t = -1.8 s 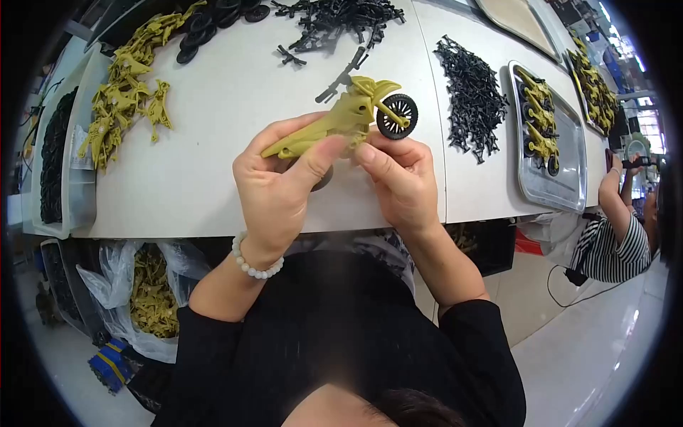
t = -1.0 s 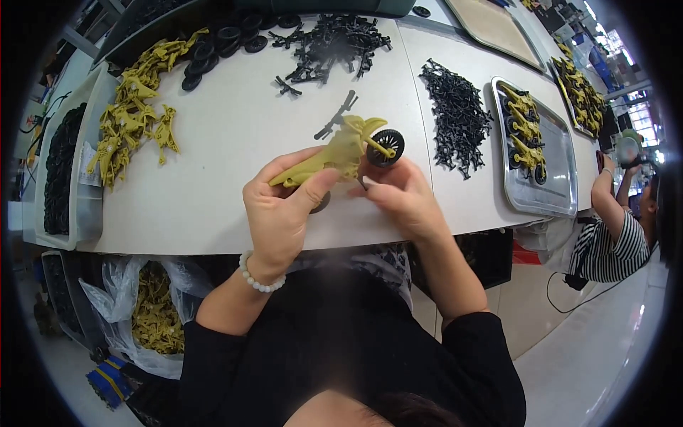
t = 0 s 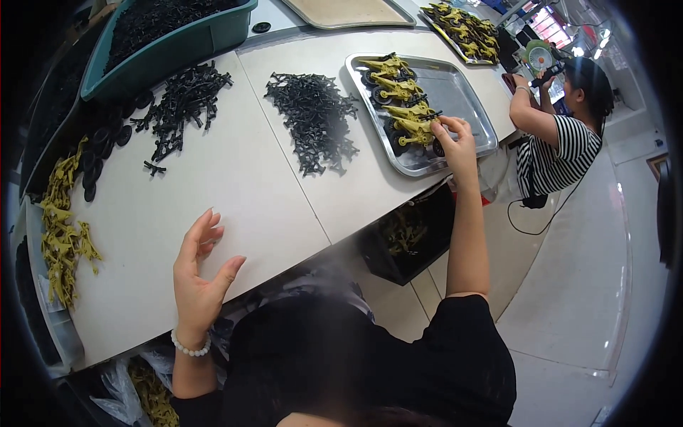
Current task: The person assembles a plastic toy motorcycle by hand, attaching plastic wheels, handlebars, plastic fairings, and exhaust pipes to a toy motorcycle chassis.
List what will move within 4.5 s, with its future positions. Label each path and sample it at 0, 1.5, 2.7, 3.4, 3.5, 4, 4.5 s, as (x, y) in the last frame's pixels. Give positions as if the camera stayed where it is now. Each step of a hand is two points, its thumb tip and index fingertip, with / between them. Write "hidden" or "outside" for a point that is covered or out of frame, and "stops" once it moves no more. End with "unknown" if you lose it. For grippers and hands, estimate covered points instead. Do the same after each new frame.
yellow motorcycle chassis half: hidden (63, 195) (237, 216) (241, 206) (243, 213) (243, 237) (242, 242)
yellow motorcycle fairing half: hidden (76, 261) (176, 226) (156, 228) stops
black plastic handlebar: (155, 168) (155, 168) (155, 168) (153, 161) (157, 171) (229, 180) (237, 203)
left hand: (240, 260)/(207, 211) (88, 284)/(82, 262) (149, 204)/(148, 199) (247, 245)/(240, 219) (245, 253)/(243, 226) (240, 274)/(241, 248) (244, 272)/(240, 250)
right hand: (432, 125)/(438, 117) (68, 207)/(68, 189) (263, 200)/(265, 192) (159, 169)/(151, 156) (163, 171)/(152, 161) (243, 183)/(235, 174) (247, 203)/(246, 193)

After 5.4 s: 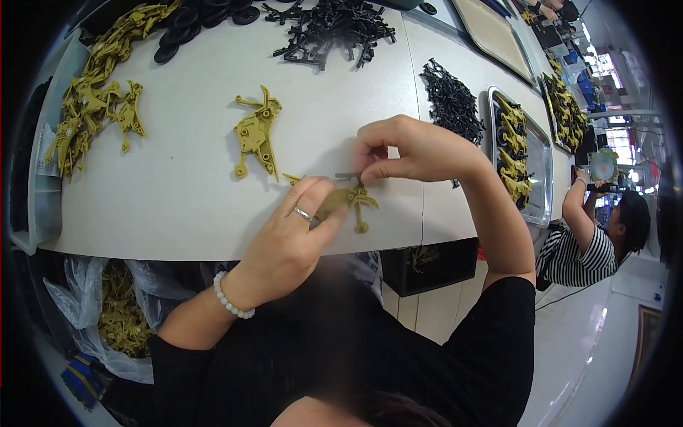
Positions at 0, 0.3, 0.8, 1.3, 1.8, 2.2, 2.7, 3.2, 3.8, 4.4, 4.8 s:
yellow motorcycle chassis half: (339, 201) (340, 199) (337, 202) (343, 191) (340, 188) (350, 190) (353, 190) (356, 185) (329, 187) stops
black plastic handlebar: (353, 176) (350, 178) (348, 181) (350, 160) stops
small black exhaust pipe: hidden hidden hidden hidden (430, 126) (368, 214) hidden hidden (342, 215) stops
black spoked toy wheel: hidden hidden hidden hidden hidden hidden hidden outside (246, 13) (384, 166) (371, 210)
black spoked toy wheel: hidden hidden hidden hidden hidden hidden hidden hidden hidden outside (294, 210)
left hand: (314, 233)/(339, 207) (314, 233)/(339, 207) (319, 230)/(341, 210) (322, 222)/(343, 201) (338, 217)/(345, 195) (323, 216)/(338, 189) (333, 216)/(342, 193) (336, 216)/(342, 191) (252, 153)/(234, 111) (224, 3)/outside (290, 232)/(296, 192)
right hand: (365, 182)/(366, 169) (362, 183)/(364, 171) (362, 189)/(364, 174) (451, 103)/(452, 96) (431, 127)/(436, 122) (370, 216)/(372, 205) (361, 224)/(355, 216) (364, 225)/(361, 206) (250, 24)/outside (386, 185)/(377, 140) (370, 225)/(363, 187)

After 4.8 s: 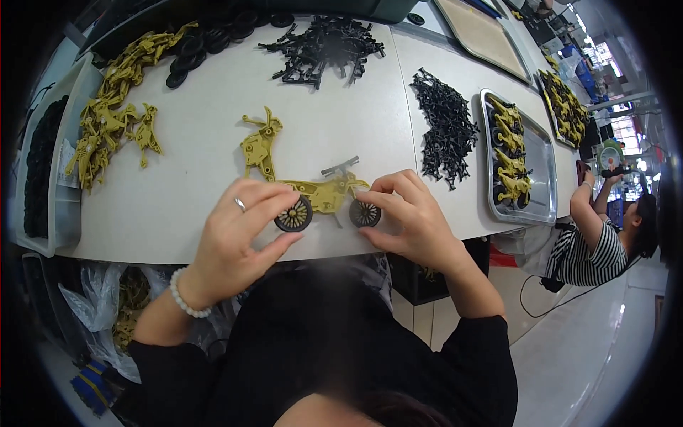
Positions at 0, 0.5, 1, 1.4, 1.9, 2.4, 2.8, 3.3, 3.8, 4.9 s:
yellow motorcycle fairing half: (258, 147) (258, 147) (258, 147) (258, 147) (258, 147) (252, 129) (333, 182) (330, 194) (336, 190) (332, 194)
left hand: (293, 236)/(296, 198) (303, 229)/(299, 197) (299, 234)/(298, 202) (298, 234)/(297, 202) (300, 231)/(298, 197) (262, 185)/(250, 146) (311, 201)/(327, 152) (324, 223)/(319, 180) (329, 218)/(323, 183) (320, 218)/(322, 188)
right hand: (369, 229)/(359, 193) (370, 230)/(365, 193) (370, 230)/(366, 191) (367, 227)/(372, 190) (367, 198)/(366, 167) (284, 126)/(264, 118) (354, 156)/(352, 183) (360, 181)/(354, 161) (375, 225)/(376, 183) (353, 193)/(364, 176)

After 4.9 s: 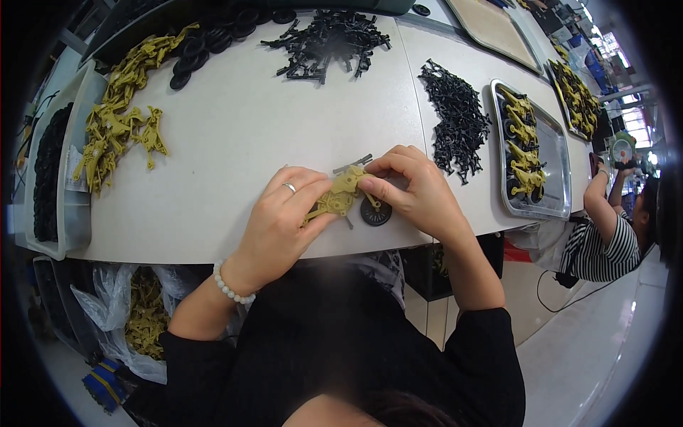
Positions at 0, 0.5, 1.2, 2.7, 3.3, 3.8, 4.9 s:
yellow motorcycle chassis half: (338, 200) (339, 205) (336, 207) (342, 198) (337, 196) (343, 202) (324, 183)
yellow motorcycle fairing half: (340, 191) (341, 198) (338, 199) (344, 206) (340, 204) (345, 208) (333, 186)
black plastic handlebar: (353, 164) (353, 164) (353, 164) (365, 173) (360, 170) (370, 181) (311, 146)
black spoked toy wheel: (376, 210) (376, 215) (369, 210) (379, 218) (371, 213) hidden (386, 153)
black spoked toy wheel: hidden hidden hidden (303, 220) (295, 218) (294, 225) (337, 227)
left hand: (330, 216)/(330, 185) (328, 220)/(332, 194) (323, 222)/(327, 195) (332, 218)/(323, 182) (329, 215)/(323, 184) (334, 224)/(327, 198) (335, 201)/(336, 182)
right hand: (362, 189)/(373, 171) (376, 229)/(383, 182) (354, 242)/(352, 235) (367, 198)/(375, 183) (365, 192)/(368, 183) (366, 202)/(361, 188) (350, 201)/(352, 183)

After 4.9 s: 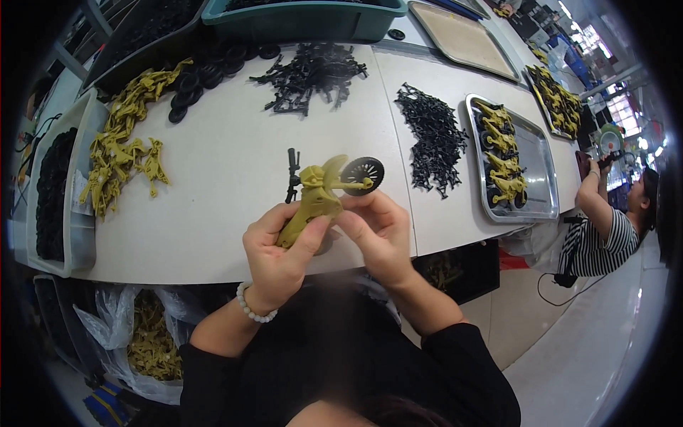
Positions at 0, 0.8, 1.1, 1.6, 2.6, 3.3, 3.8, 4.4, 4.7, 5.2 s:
yellow motorcycle chassis half: (309, 207) (373, 215) (517, 111) (509, 112) (493, 114) stops
yellow motorcycle fairing half: (317, 209) (378, 221) (516, 114) (508, 115) (494, 116) stops
black plastic handlebar: (292, 175) (382, 185) (527, 102) hidden hidden hidden hidden hidden hidden hidden
black spoked toy wheel: (362, 176) (501, 138) (526, 132) hidden hidden hidden hidden hidden hidden hidden
black spoked toy wheel: (320, 244) (469, 123) (493, 103) hidden hidden hidden hidden hidden hidden hidden
yellow motorcycle chassis half: hidden hidden hidden hidden hidden (238, 188) (317, 208) (321, 200) (327, 209) (332, 213)
yellow motorcycle fairing half: hidden hidden hidden hidden hidden (216, 175) (306, 193) (255, 157) (255, 171) (253, 168)
left hand: (318, 222)/(318, 205) (381, 250)/(372, 200) (341, 238)/(321, 174) (227, 192)/(211, 162) (135, 171)/(128, 164) (222, 179)/(211, 139) (294, 209)/(307, 185) (240, 131)/(239, 136) (259, 161)/(247, 146) (318, 238)/(320, 203)
right hand: (331, 221)/(333, 205) (400, 225)/(403, 184) (526, 113)/(527, 108) (480, 99)/(486, 85) (142, 164)/(137, 147) (274, 178)/(245, 152) (313, 221)/(320, 204) (351, 219)/(361, 206) (366, 158)/(370, 152) (349, 110)/(349, 100)

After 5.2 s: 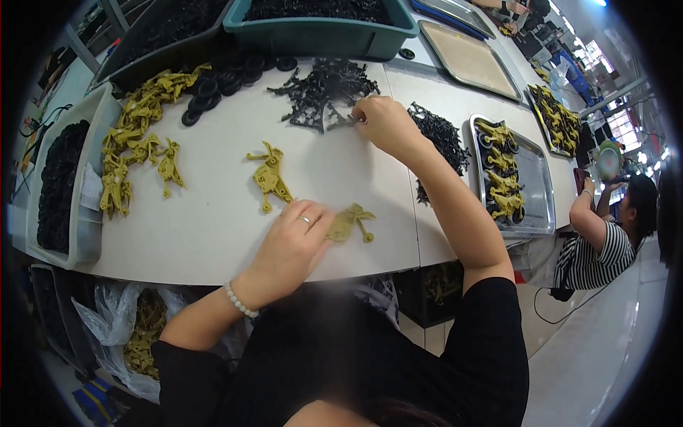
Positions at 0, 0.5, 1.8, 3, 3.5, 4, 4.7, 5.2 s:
black plastic handlebar: (357, 118) (365, 210) (352, 218) (351, 202) stops
small black exhaust pipe: hidden hidden hidden hidden hidden (418, 174) (368, 236) (359, 241)
left hand: (329, 247)/(333, 214) (316, 254)/(336, 234) (317, 257)/(333, 237) (322, 246)/(334, 226) (319, 247)/(334, 229) (320, 246)/(334, 227) (331, 245)/(338, 223) (339, 245)/(342, 223)
right hand: (361, 126)/(361, 117) (377, 211)/(365, 206) (357, 227)/(354, 215) (430, 166)/(429, 158) (424, 155)/(421, 146) (420, 171)/(424, 164) (373, 240)/(369, 231) (368, 247)/(362, 238)

